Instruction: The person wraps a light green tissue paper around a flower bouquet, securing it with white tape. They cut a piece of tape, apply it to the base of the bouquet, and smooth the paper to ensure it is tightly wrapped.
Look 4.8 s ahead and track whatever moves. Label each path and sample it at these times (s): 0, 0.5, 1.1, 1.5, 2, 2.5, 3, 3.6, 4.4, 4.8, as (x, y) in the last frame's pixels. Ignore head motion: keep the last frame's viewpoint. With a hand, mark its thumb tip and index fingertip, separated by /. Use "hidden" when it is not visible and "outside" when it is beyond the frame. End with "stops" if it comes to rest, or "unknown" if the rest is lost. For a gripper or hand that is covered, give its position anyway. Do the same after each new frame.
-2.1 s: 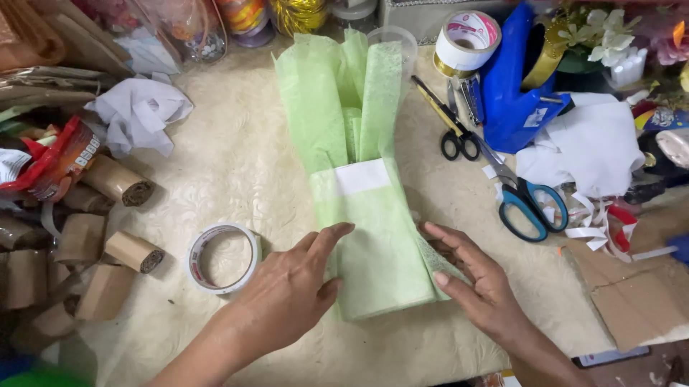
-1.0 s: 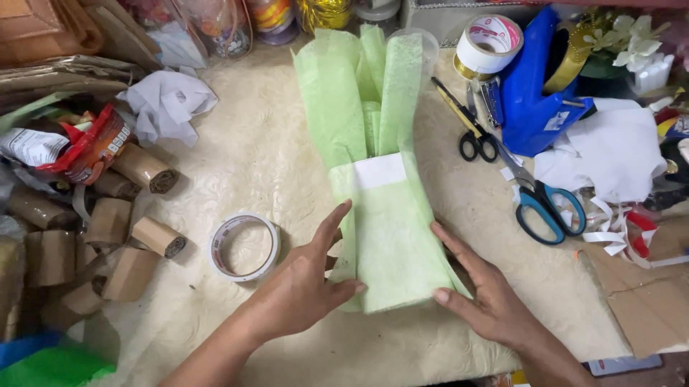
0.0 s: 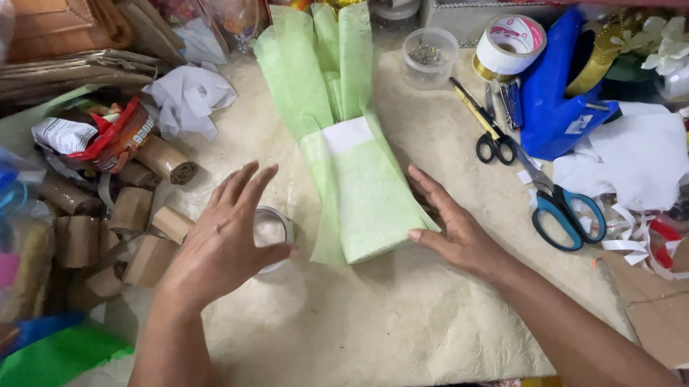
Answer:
thin white tape roll: (268, 236) (261, 233) (499, 223) (532, 150) (517, 149) (499, 131) (485, 146) (463, 178) (460, 166) (455, 163)
black-handled scissors: (492, 130) (492, 130) (492, 130) (492, 130) (492, 130) (492, 130) (492, 130) (489, 148) (500, 166) (493, 162)
left hand: (289, 253)/(273, 168) (273, 266)/(263, 200) (479, 270)/(502, 161) (534, 176)/(521, 93) (518, 173)/(499, 94) (491, 127)/(486, 74) (485, 132)/(476, 85) (467, 178)/(465, 130) (470, 169)/(473, 130) (467, 161)/(473, 131)
right hand: (409, 232)/(411, 168) (433, 217)/(426, 164) (534, 211)/(506, 185) (549, 98)/(537, 94) (527, 91)/(517, 86) (554, 76)/(573, 9) (507, 159)/(502, 162) (493, 171)/(497, 149) (509, 195)/(503, 159) (493, 198)/(497, 163)

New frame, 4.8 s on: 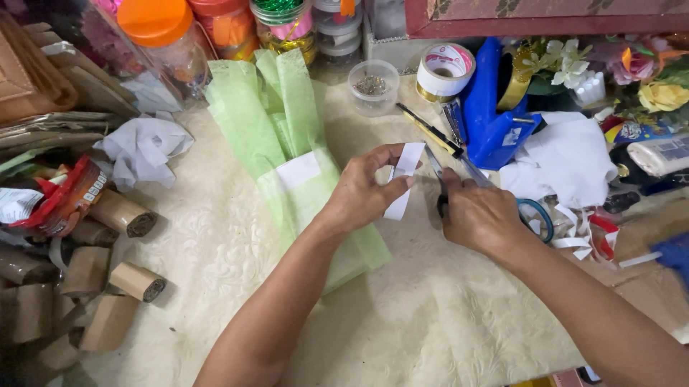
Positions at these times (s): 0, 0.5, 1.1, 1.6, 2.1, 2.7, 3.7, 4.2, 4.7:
thin white tape roll: (398, 189) (390, 193) (388, 196) stops
black-handled scissors: (442, 180) (462, 191) (467, 190) (475, 196) (468, 197) (458, 195) (462, 202) (464, 200) (451, 185)
left hand: (414, 183)/(417, 154) (407, 163)/(411, 165) (409, 165)/(416, 159) (400, 175)/(415, 162) (400, 173)/(414, 159) (405, 177)/(420, 166) (406, 181)/(423, 167) (407, 184)/(425, 163) (405, 184)/(424, 155)
right hand: (449, 213)/(449, 179) (480, 214)/(462, 195) (483, 218)/(487, 194) (513, 233)/(488, 200) (508, 231)/(481, 203) (497, 224)/(467, 197) (499, 230)/(475, 211) (504, 226)/(475, 200) (490, 225)/(475, 179)

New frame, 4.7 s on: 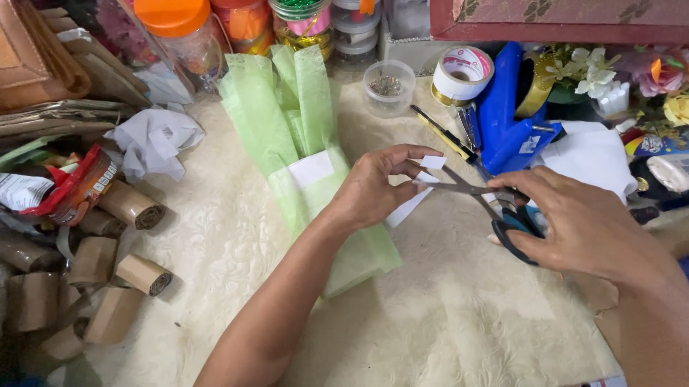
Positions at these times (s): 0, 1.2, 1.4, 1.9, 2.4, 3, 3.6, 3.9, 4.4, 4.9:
thin white tape roll: (403, 202) (410, 200) (410, 200) (410, 200) (410, 199) (413, 200) (442, 192) stops
black-handled scissors: (477, 191) (487, 198) (487, 197) (492, 199) (494, 198) (493, 199) (495, 184) (485, 186) (485, 194) (485, 205)
small white tape piece: (433, 162) (440, 148) (439, 148) (437, 144) (438, 136) (426, 142) (422, 136) (419, 133) (327, 138) (326, 162)
small white tape piece: hidden hidden hidden hidden hidden hidden hidden (426, 163) (353, 185) (343, 201)
left hand: (421, 187)/(443, 158) (413, 195)/(444, 139) (412, 195)/(444, 140) (412, 196)/(443, 137) (416, 196)/(438, 130) (415, 200)/(429, 120) (425, 184)/(489, 127) (407, 207)/(415, 127) (334, 217)/(319, 132) (325, 234)/(320, 155)
right hand: (506, 233)/(491, 185) (518, 215)/(485, 198) (511, 219)/(486, 198) (516, 222)/(490, 200) (526, 219)/(497, 201) (534, 225)/(501, 201) (503, 207)/(520, 217) (484, 216)/(492, 207) (389, 181)/(377, 168) (364, 193)/(367, 195)

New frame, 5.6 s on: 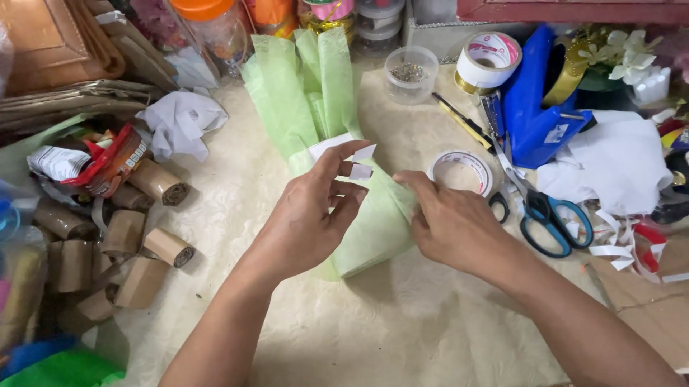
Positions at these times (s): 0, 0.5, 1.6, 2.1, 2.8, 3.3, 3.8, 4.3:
light green tissue-wrapped bouquet: (328, 154) (331, 152) (332, 153) (332, 153) (336, 152) (324, 152) (307, 151) (304, 149)
small white tape piece: (364, 153) (401, 168) (400, 151) hidden hidden hidden hidden hidden
small white tape piece: (362, 171) (392, 178) (411, 182) (438, 194) (457, 194) (427, 220) (421, 231) (409, 199)
left hand: (353, 195)/(368, 147) (392, 200)/(404, 161) (398, 184)/(401, 144) (394, 204)/(416, 167) (407, 196)/(412, 188) (393, 175)/(394, 172) (364, 172)/(378, 172) (379, 166)/(390, 136)
right hand: (420, 215)/(401, 174) (433, 200)/(430, 190) (426, 177)/(422, 183) (451, 194)/(442, 203) (466, 193)/(456, 205) (436, 213)/(430, 217) (439, 232)/(435, 225) (430, 195)/(422, 196)

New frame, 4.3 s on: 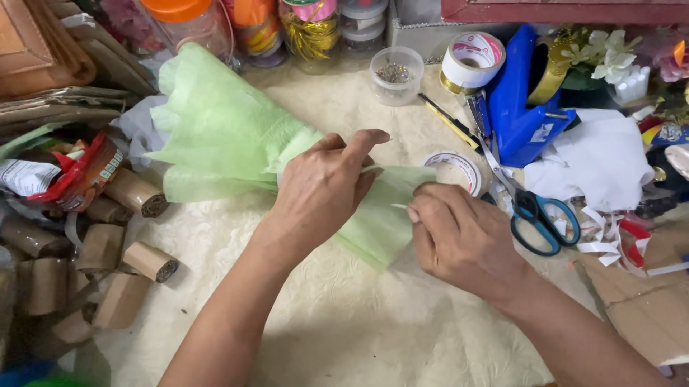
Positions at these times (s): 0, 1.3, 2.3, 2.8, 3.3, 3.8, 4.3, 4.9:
small white tape piece: (401, 206) hidden (386, 191) (386, 191) (387, 195) (383, 194) (390, 196) (386, 205)
left hand: (368, 173)/(379, 142) (373, 162)/(381, 126) (370, 160)/(381, 129) (366, 164)/(381, 131) (358, 173)/(374, 129) (364, 190)/(372, 123) (369, 244)/(373, 212) (374, 282)/(374, 235)
right hand: (421, 202)/(414, 203) (411, 197)/(404, 196) (386, 232)/(392, 182) (383, 231)/(390, 179) (417, 197)/(407, 188) (412, 220)/(391, 200) (411, 203)/(397, 191) (412, 206)/(392, 198)

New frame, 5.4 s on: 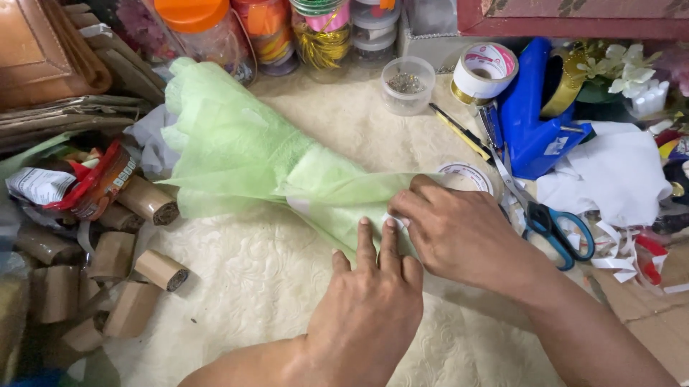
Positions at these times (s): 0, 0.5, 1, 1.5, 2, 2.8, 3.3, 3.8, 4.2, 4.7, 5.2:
left hand: (402, 276)/(394, 269) (412, 286)/(411, 258) (411, 285)/(409, 266) (414, 284)/(412, 247) (412, 282)/(411, 258) (415, 274)/(412, 269) (414, 275)/(409, 276) (411, 273)/(409, 275) (413, 272)/(411, 269) stops

